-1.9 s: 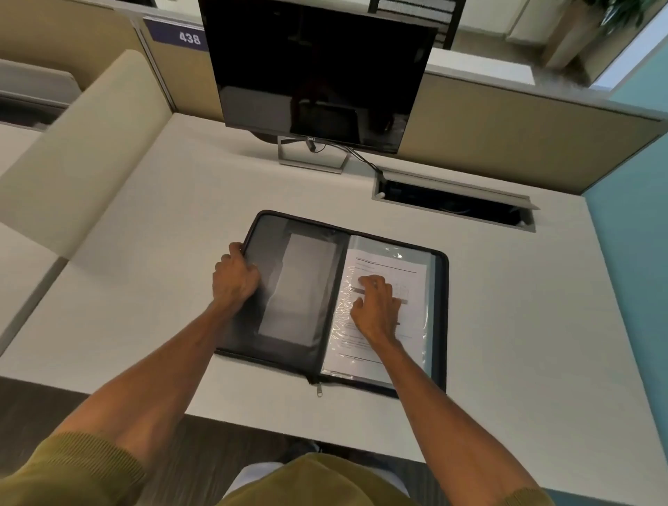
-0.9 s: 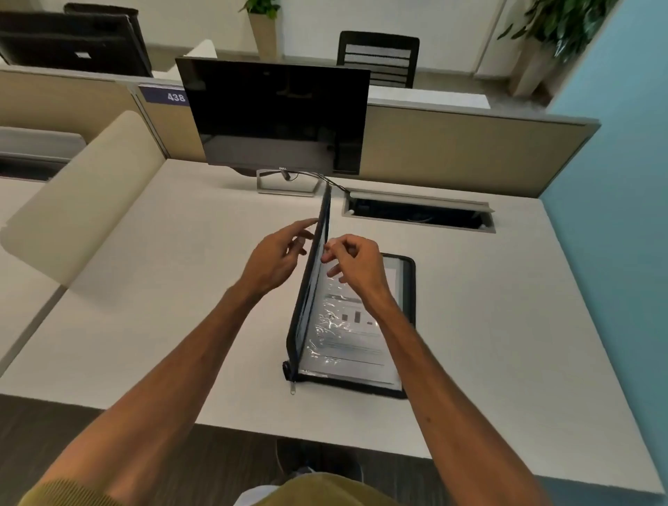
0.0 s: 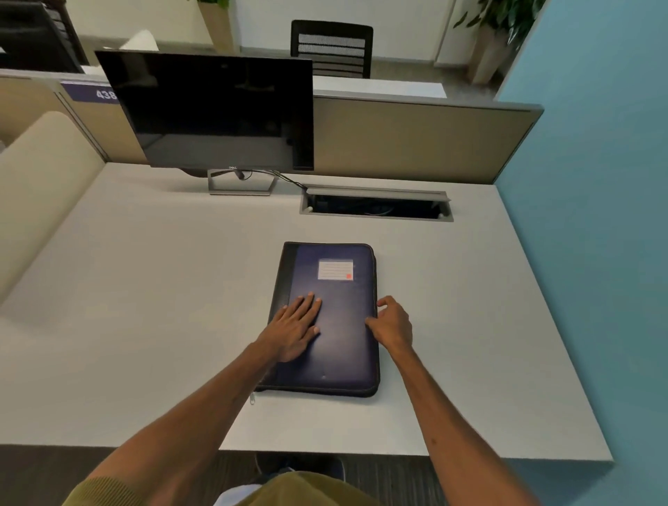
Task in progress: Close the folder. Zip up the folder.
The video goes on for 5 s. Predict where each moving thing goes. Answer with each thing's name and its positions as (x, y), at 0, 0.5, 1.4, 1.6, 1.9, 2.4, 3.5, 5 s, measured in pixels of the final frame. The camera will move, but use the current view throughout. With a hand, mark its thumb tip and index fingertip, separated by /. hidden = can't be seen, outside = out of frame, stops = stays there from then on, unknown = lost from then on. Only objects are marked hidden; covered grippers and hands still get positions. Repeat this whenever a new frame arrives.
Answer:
left hand: (319, 325)/(318, 297) (307, 328)/(311, 297) (239, 391)/(251, 382) (243, 389)/(250, 383) (242, 392)/(247, 386) (244, 388)/(242, 383) (256, 388)/(256, 381) (363, 387)/(365, 354)
right hand: (371, 320)/(380, 307) (331, 329)/(349, 300) (263, 378)/(272, 382) (244, 398)/(259, 394) (249, 397)/(258, 396) (255, 393)/(264, 388) (272, 391)/(280, 388) (376, 385)/(379, 386)

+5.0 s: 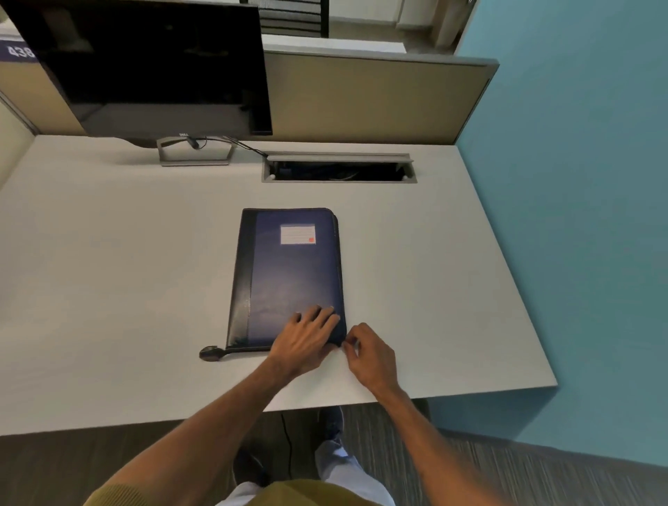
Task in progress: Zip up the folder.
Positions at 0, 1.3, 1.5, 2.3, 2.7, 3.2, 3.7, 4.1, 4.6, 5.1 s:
navy blue zip folder: (288, 278) (280, 273) (275, 276) (272, 275) (265, 271) (262, 270) (259, 269) (259, 268) (260, 268) (254, 273)
left hand: (334, 344)/(335, 314) (332, 332)/(309, 292) (327, 327)/(303, 290) (294, 332)/(270, 305) (257, 328)/(209, 327) (246, 328)/(244, 346) (231, 329)/(227, 343) (231, 328)/(224, 341) (234, 330)/(228, 338) (207, 335)/(201, 348)
right hand: (346, 341)/(350, 341) (337, 315)/(338, 317) (329, 319)/(331, 321) (315, 322)/(320, 323) (290, 325)/(295, 325) (288, 325)/(290, 323) (272, 337)/(277, 337) (269, 335)/(273, 335) (301, 299)/(304, 299) (346, 255)/(345, 256)

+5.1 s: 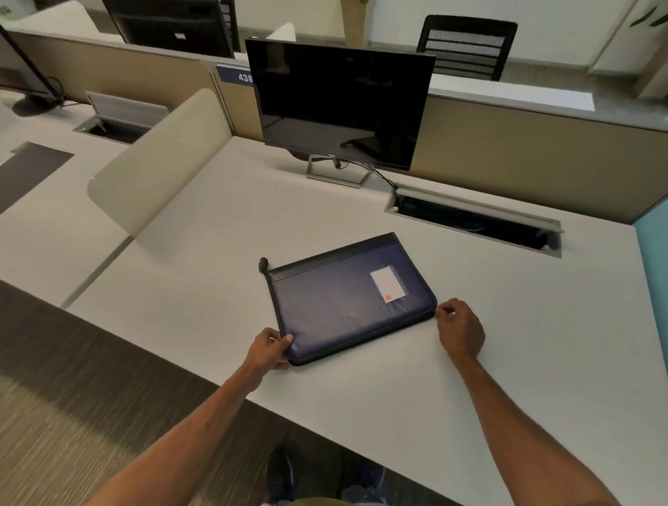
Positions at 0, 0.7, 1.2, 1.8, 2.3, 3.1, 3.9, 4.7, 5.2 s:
navy blue zip folder: (349, 297) (346, 295) (347, 291) (344, 288) (349, 292) (351, 296) (346, 300) (380, 296) (386, 296)
left hand: (291, 338)/(282, 346) (408, 330)/(411, 297) (421, 307)/(414, 278) (413, 311)/(403, 286) (379, 252)/(364, 229) (380, 257)/(366, 234) (348, 270)/(341, 245) (351, 294)/(344, 263) (358, 298)/(349, 266)
right hand: (445, 313)/(445, 314) (444, 310)/(444, 309) (444, 303)/(446, 305) (426, 263)/(426, 264) (426, 258)/(426, 261) (399, 224)/(399, 228) (428, 300)/(424, 331) (417, 300)/(442, 285) (424, 298)/(445, 282)

